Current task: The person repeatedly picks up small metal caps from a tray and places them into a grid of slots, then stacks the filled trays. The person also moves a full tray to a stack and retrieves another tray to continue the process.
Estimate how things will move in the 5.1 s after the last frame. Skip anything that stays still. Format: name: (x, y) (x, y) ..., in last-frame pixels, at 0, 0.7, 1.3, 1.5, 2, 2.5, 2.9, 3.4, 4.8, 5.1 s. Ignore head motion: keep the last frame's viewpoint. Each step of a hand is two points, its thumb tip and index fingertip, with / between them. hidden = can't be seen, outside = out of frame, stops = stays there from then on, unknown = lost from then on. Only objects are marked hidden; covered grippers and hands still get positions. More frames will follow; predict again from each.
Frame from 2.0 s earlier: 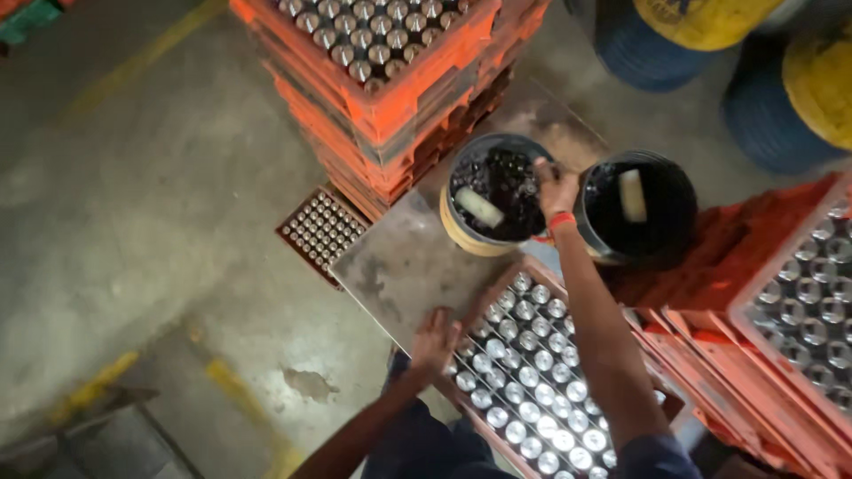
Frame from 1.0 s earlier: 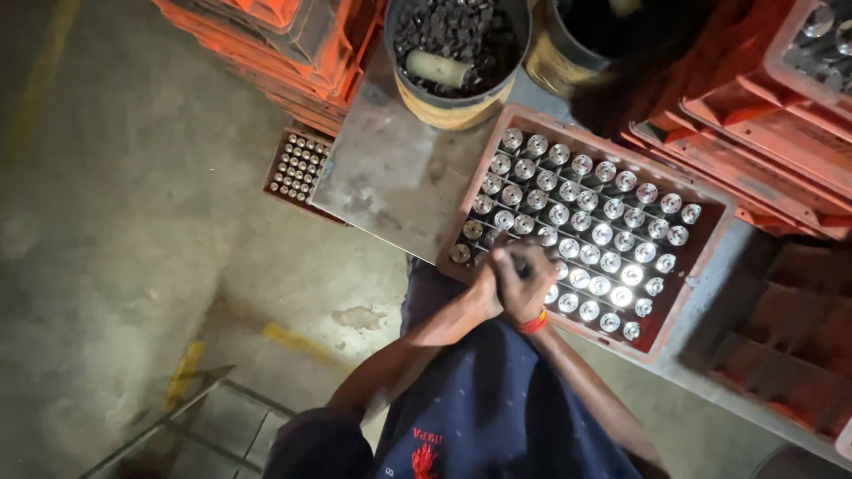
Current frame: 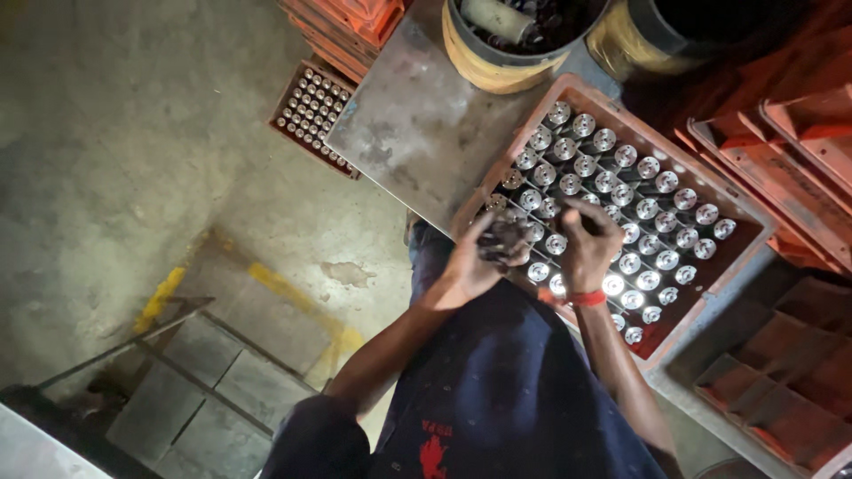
handful of small dark metal caps: (503, 242) (432, 223) (454, 229) (460, 233) (493, 247) (489, 251) (475, 252) (516, 268) (507, 274) (532, 280)
left hand: (487, 213)/(509, 215) (418, 201)/(431, 198) (443, 206)/(464, 193) (451, 210)/(470, 206) (498, 222)/(505, 232) (496, 228)/(509, 226) (477, 228)/(483, 232) (528, 256)/(538, 238) (516, 244)/(524, 252) (546, 260)/(556, 264)
right hand: (561, 215)/(560, 203) (488, 241)/(490, 230) (519, 242)/(525, 234) (506, 256)/(507, 246) (521, 243)/(528, 229) (544, 255)/(550, 241) (526, 271)/(526, 261) (537, 265)/(533, 253) (554, 289)/(559, 285) (568, 279)/(569, 271)

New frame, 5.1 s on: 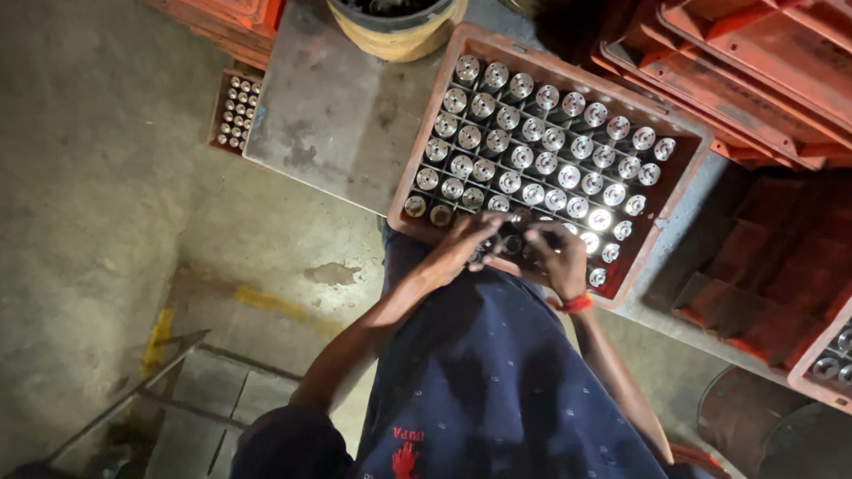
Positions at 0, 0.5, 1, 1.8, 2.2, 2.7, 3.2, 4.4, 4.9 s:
handful of small dark metal caps: (487, 246) (479, 235) (504, 245) (497, 245) (546, 276) (511, 286) (567, 287) (484, 258) (402, 213)
left hand: (496, 224)/(508, 224) (483, 211)/(497, 218) (513, 215)/(519, 225) (501, 215)/(507, 225) (558, 256)/(562, 248) (505, 257)/(518, 264) (578, 261)/(574, 282) (489, 235)/(502, 228) (391, 188)/(414, 191)
right hand: (526, 236)/(527, 227) (538, 258)/(542, 251) (541, 244)/(543, 233) (545, 255)/(549, 247) (565, 273)/(561, 254) (563, 264)/(561, 259) (577, 281)/(578, 265) (550, 243)/(547, 231) (447, 186)/(447, 179)

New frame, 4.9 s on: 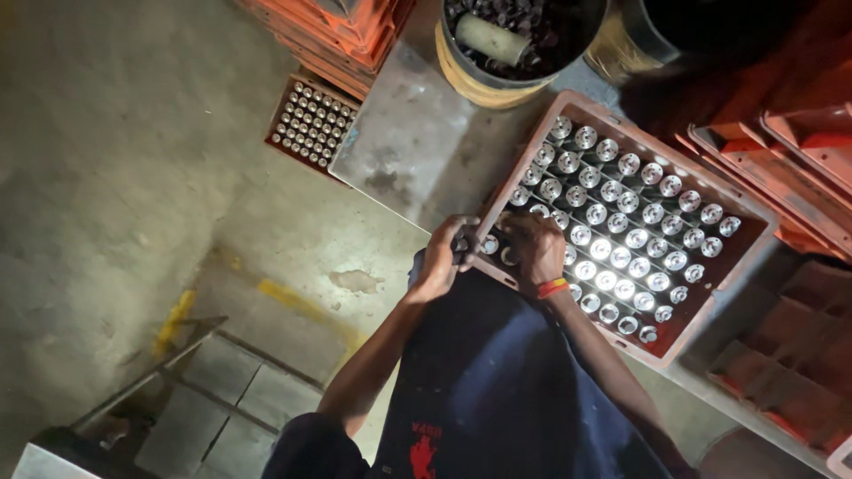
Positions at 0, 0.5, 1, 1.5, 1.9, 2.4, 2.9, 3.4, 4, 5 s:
handful of small dark metal caps: (463, 243) (509, 260) (489, 259) (522, 268) (504, 261) (501, 255) (525, 267) (515, 265) (546, 280) (546, 277)
left hand: (458, 219)/(477, 224) (508, 227)/(521, 220) (481, 241)/(491, 241) (525, 243)/(528, 250) (515, 243)/(524, 249) (506, 235)/(511, 235) (530, 242)/(536, 239) (518, 240)/(524, 245) (555, 259)/(559, 260) (559, 266)/(563, 254)
right hand: (511, 225)/(512, 219) (515, 251)/(517, 239) (522, 234)/(521, 226) (534, 268)/(537, 240) (557, 247)/(561, 238) (540, 240)/(541, 232) (552, 263)/(552, 254) (560, 248)/(562, 242) (572, 273)/(576, 268) (582, 267)/(583, 250)

